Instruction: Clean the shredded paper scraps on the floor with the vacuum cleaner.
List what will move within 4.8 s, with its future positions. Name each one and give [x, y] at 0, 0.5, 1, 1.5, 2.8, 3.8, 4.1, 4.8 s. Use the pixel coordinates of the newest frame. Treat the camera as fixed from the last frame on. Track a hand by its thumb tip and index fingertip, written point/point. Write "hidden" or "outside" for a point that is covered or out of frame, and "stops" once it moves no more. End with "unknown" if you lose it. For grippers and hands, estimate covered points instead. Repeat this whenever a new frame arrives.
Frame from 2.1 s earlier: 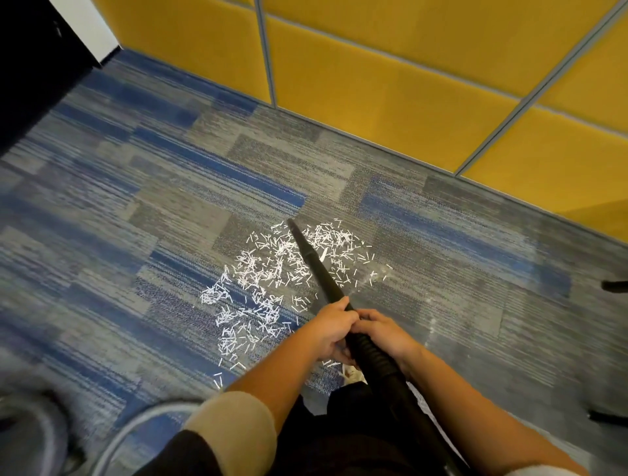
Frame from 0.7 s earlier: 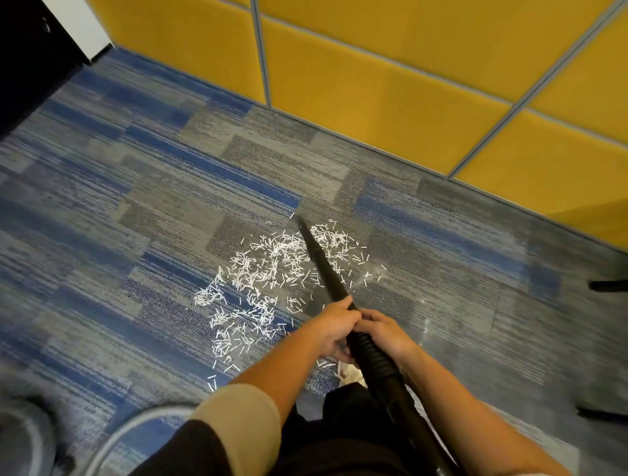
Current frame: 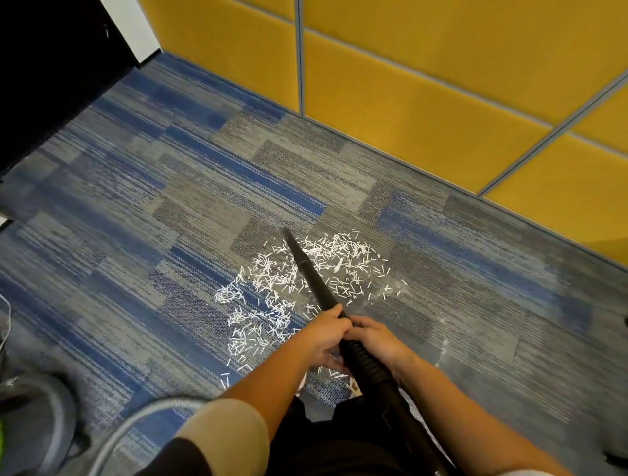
black vacuum wand with crevice nozzle: [331, 304] [385, 315] [413, 320] [389, 321] [371, 334] [286, 335] [275, 339] [336, 333]
left hand: [349, 325]/[344, 302] [400, 343]/[396, 316] [429, 351]/[423, 323] [406, 351]/[400, 323] [386, 364]/[389, 338] [305, 356]/[308, 330] [295, 361]/[296, 333] [354, 357]/[357, 333]
right hand: [339, 339]/[333, 325] [391, 352]/[386, 338] [414, 357]/[413, 340] [390, 359]/[390, 340] [375, 372]/[375, 344] [296, 369]/[288, 345] [285, 373]/[278, 349] [341, 368]/[340, 341]

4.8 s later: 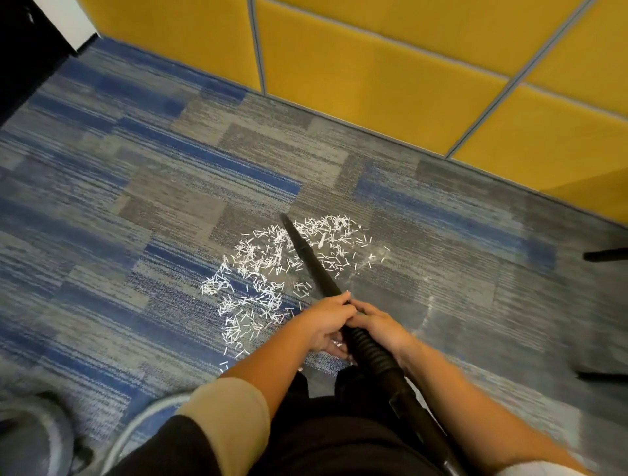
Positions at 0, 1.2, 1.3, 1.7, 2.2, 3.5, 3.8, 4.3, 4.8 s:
black vacuum wand with crevice nozzle: [332, 292] [334, 294] [334, 293] [319, 293] [334, 298] [329, 303] [319, 307] [326, 297] [340, 292]
left hand: [352, 311]/[351, 290] [353, 318]/[353, 296] [354, 318]/[352, 294] [342, 313]/[336, 289] [363, 310]/[344, 289] [359, 316]/[341, 295] [350, 319]/[332, 297] [355, 311]/[339, 289] [368, 306]/[354, 286]
right hand: [341, 324]/[337, 301] [343, 328]/[339, 303] [345, 327]/[341, 303] [332, 326]/[326, 302] [356, 326]/[340, 304] [353, 332]/[340, 307] [344, 334]/[329, 312] [348, 326]/[335, 304] [362, 322]/[348, 299]

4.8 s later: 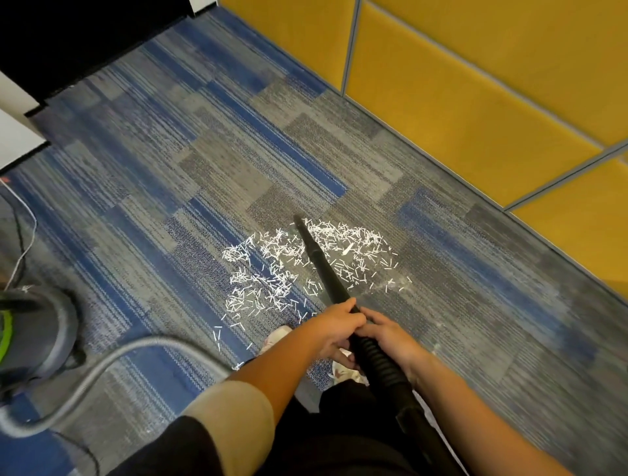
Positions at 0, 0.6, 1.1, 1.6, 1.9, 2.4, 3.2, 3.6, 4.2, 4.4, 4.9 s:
black vacuum wand with crevice nozzle: [341, 297] [351, 305] [324, 309] [303, 316] [301, 317] [312, 312] [286, 318] [264, 328] [276, 328] [276, 330] [239, 368]
left hand: [363, 321]/[357, 298] [377, 333]/[365, 303] [351, 332]/[343, 306] [328, 331]/[324, 328] [327, 329]/[329, 338] [335, 321]/[338, 340] [312, 331]/[318, 347] [293, 348]/[293, 367] [302, 343]/[304, 358] [302, 347]/[304, 361] [262, 389]/[266, 402]
right hand: [351, 334]/[346, 308] [365, 343]/[359, 315] [340, 344]/[330, 320] [316, 344]/[306, 327] [316, 344]/[307, 325] [326, 340]/[316, 320] [299, 346]/[292, 324] [277, 359]/[275, 338] [291, 358]/[289, 330] [289, 362]/[289, 332] [244, 406]/[246, 373]

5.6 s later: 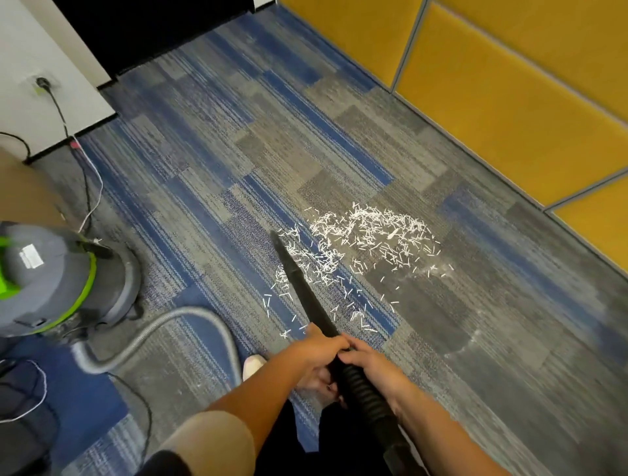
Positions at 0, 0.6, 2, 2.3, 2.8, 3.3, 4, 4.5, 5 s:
black vacuum wand with crevice nozzle: [326, 326] [341, 325] [364, 294] [370, 294] [369, 283] [364, 272] [388, 285] [386, 292] [379, 294]
left hand: [348, 343]/[342, 349] [362, 339]/[344, 336] [388, 313]/[374, 294] [394, 317]/[381, 298] [391, 303]/[375, 282] [386, 294]/[370, 273] [413, 310]/[391, 287] [415, 316]/[390, 292] [405, 316]/[381, 293]
right hand: [336, 360]/[330, 335] [352, 357]/[348, 329] [379, 329]/[370, 303] [384, 327]/[374, 299] [379, 319]/[379, 305] [368, 308]/[368, 295] [394, 324]/[391, 310] [395, 331]/[390, 317] [386, 330]/[382, 319]

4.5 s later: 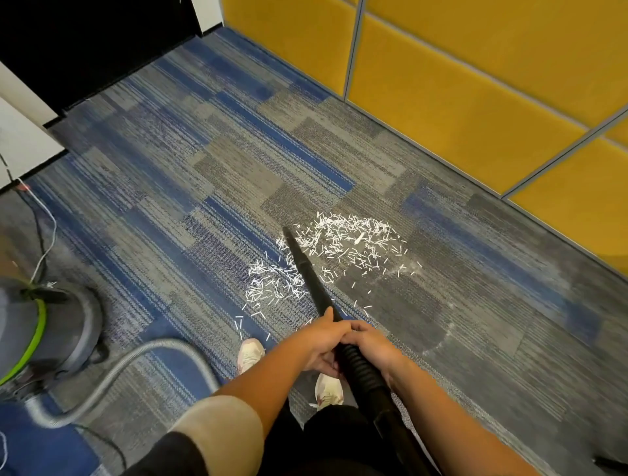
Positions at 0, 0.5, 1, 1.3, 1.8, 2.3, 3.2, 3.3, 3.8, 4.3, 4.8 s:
black vacuum wand with crevice nozzle: [326, 306] [319, 309] [342, 302] [332, 301] [338, 303] [353, 290] [358, 255] [357, 256] [364, 265] [358, 264] [370, 261]
left hand: [352, 328]/[332, 305] [343, 329]/[323, 307] [365, 327]/[343, 302] [352, 324]/[331, 303] [354, 326]/[356, 335] [368, 310]/[370, 315] [372, 276]/[371, 281] [372, 276]/[364, 271] [381, 289]/[368, 278] [374, 288]/[361, 270] [389, 282]/[374, 266]
right hand: [338, 345]/[334, 330] [327, 345]/[326, 334] [350, 338]/[348, 326] [340, 338]/[336, 325] [345, 335]/[343, 322] [360, 318]/[355, 304] [363, 281]/[358, 259] [363, 283]/[358, 261] [371, 293]/[368, 272] [366, 291]/[360, 267] [376, 290]/[375, 271]

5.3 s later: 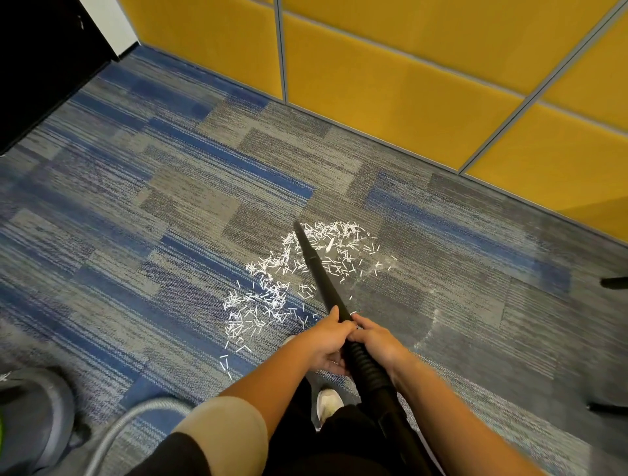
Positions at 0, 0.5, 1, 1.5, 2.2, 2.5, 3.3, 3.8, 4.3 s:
black vacuum wand with crevice nozzle: [336, 305] [350, 317] [331, 318] [344, 313] [330, 305] [348, 306] [359, 320] [356, 317] [356, 297]
left hand: [355, 323]/[340, 303] [373, 339]/[357, 320] [351, 340]/[339, 316] [363, 338]/[348, 312] [346, 328]/[336, 304] [365, 330]/[354, 305] [376, 348]/[365, 320] [372, 345]/[362, 317] [367, 320]/[361, 296]
right hand: [345, 339]/[339, 312] [360, 354]/[352, 329] [341, 355]/[330, 330] [351, 350]/[341, 328] [337, 340]/[330, 317] [355, 341]/[352, 318] [360, 357]/[354, 330] [357, 354]/[353, 329] [356, 330]/[357, 305]

